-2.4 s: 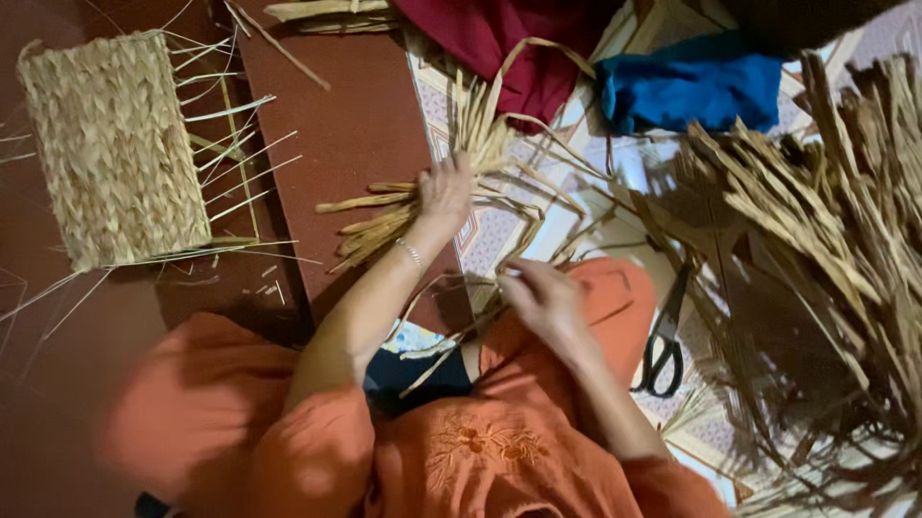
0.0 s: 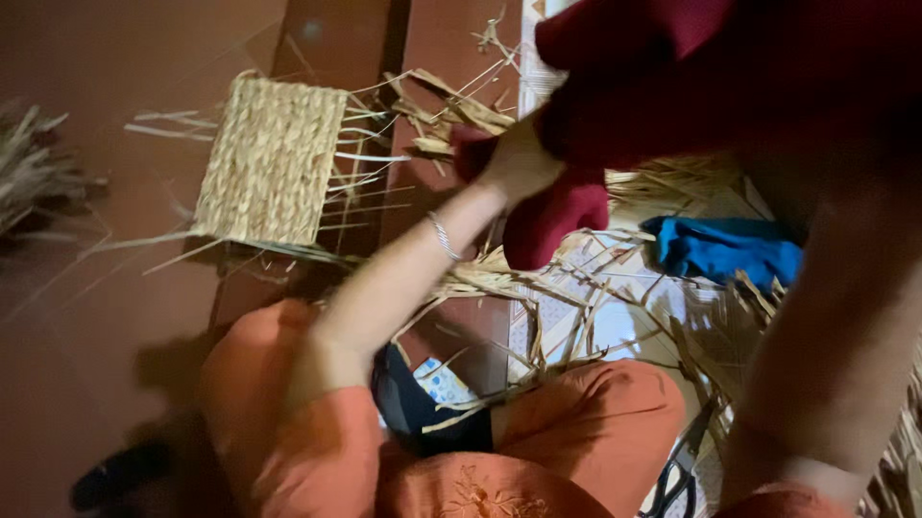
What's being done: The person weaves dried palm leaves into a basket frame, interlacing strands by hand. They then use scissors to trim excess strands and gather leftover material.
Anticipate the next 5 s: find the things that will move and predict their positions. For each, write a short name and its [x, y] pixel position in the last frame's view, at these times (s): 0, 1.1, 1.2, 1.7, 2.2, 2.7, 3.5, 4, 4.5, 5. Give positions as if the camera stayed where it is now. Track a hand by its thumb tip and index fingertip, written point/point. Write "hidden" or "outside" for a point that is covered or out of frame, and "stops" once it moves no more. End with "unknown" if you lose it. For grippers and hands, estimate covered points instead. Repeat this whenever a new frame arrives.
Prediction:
dark red cloth: [648, 101] [273, 147] [312, 122] stops
bundle of dried palm strands: [511, 270] [511, 270] [511, 270] [491, 238] [480, 247] [532, 227] [487, 216] [403, 189] [402, 220] [509, 241]
left hand: [550, 137]/[526, 84] [239, 144]/[230, 110] [298, 150]/[306, 130] [453, 258]/[453, 226] [463, 261]/[468, 253] [485, 318]/[474, 263] [503, 199]/[501, 178] [366, 220]/[383, 203] [418, 200]/[421, 197] [526, 249]/[529, 244]
right hand: [867, 11]/outside [525, 270]/[517, 273] [516, 277]/[510, 279] [505, 275]/[511, 264] [488, 269]/[482, 226] [519, 240]/[528, 218] [531, 231]/[512, 219] [561, 176]/[576, 169] [581, 189]/[578, 183] [563, 224]/[556, 228]

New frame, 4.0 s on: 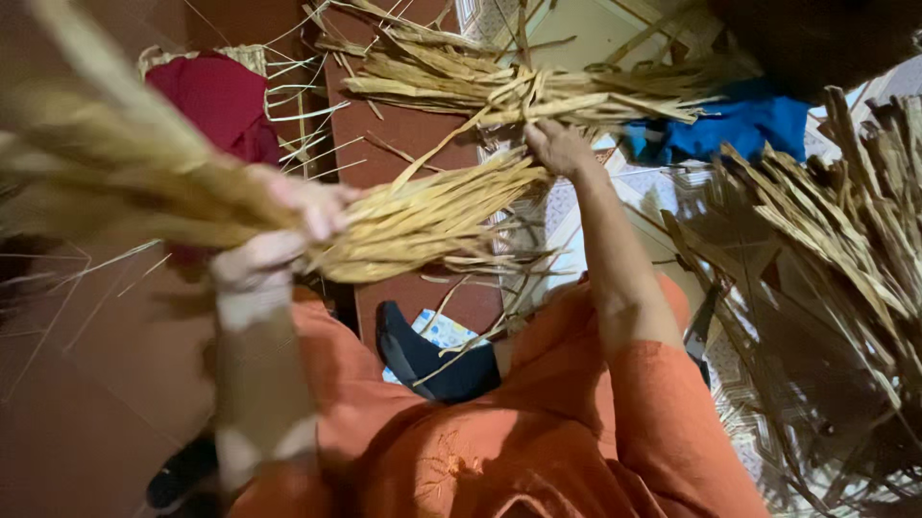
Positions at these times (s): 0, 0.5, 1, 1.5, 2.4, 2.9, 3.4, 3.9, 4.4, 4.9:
bundle of dried palm strands: [295, 216] [340, 228] [460, 227] [472, 220] [426, 205] [456, 218] [458, 216] [468, 222] [463, 223] [458, 215]
small bunch of dried palm strands: hidden hidden hidden [542, 169] [635, 210] [531, 237] [526, 200] [538, 215] stops
left hand: [290, 241]/[304, 217] [362, 195]/[367, 188] [492, 226]/[496, 217] [489, 226]/[499, 211] [447, 176]/[443, 148] [483, 207]/[487, 181] [487, 211]/[489, 191] [501, 222]/[504, 205] [498, 227]/[502, 204] [485, 206]/[495, 189]
right hand: [526, 129]/[542, 117] [546, 142]/[542, 136] [528, 190]/[521, 194] [599, 155]/[577, 136] [790, 146]/[753, 133] [534, 169]/[530, 173] [566, 155]/[546, 158] [545, 167]/[543, 171] [552, 167]/[540, 164] [563, 160]/[542, 163]

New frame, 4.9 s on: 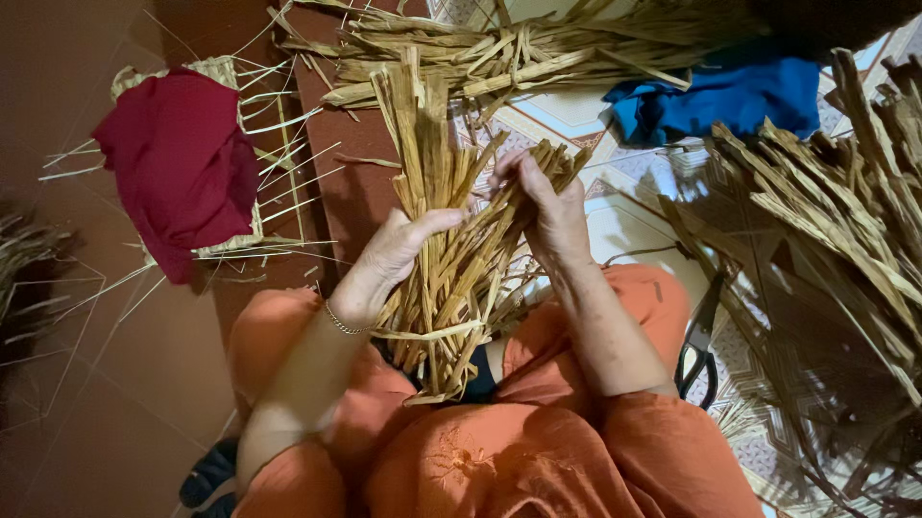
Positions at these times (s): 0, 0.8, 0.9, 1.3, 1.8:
bundle of dried palm strands: [429, 230] [413, 226] [411, 222] [434, 219] [524, 236]
small bunch of dried palm strands: [504, 223] [495, 233] [493, 235] [502, 240] [572, 279]
left hand: [458, 218]/[469, 197] [447, 209]/[450, 185] [448, 205]/[448, 183] [473, 213]/[480, 191] [550, 240]/[561, 216]
right hand: [529, 166]/[512, 169] [515, 168]/[509, 156] [504, 179]/[501, 163] [514, 188]/[512, 181] [602, 235]/[609, 215]

